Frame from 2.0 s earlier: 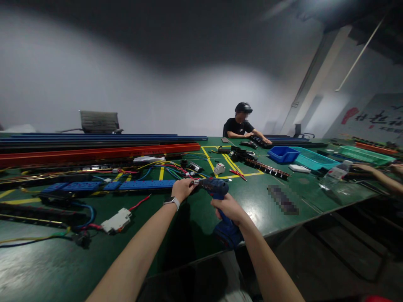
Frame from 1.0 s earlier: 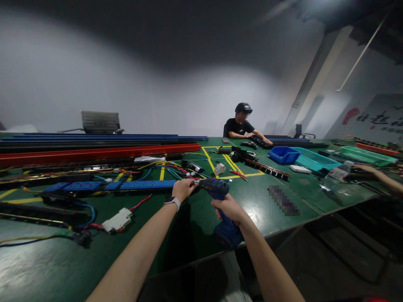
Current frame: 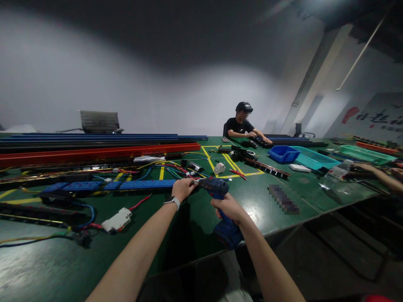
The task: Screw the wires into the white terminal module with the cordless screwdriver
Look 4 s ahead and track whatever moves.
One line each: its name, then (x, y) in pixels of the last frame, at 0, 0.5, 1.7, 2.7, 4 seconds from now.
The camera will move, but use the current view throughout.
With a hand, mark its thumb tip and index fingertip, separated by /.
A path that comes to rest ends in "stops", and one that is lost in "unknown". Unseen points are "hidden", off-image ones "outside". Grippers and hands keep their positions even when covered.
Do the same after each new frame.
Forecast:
blue cordless screwdriver: (223, 209) (227, 213) hidden (247, 175) (247, 175)
left hand: (197, 184)/(195, 182) (196, 183)/(195, 181) (194, 182)/(195, 179) (193, 181)/(194, 178) (189, 177)/(191, 174)

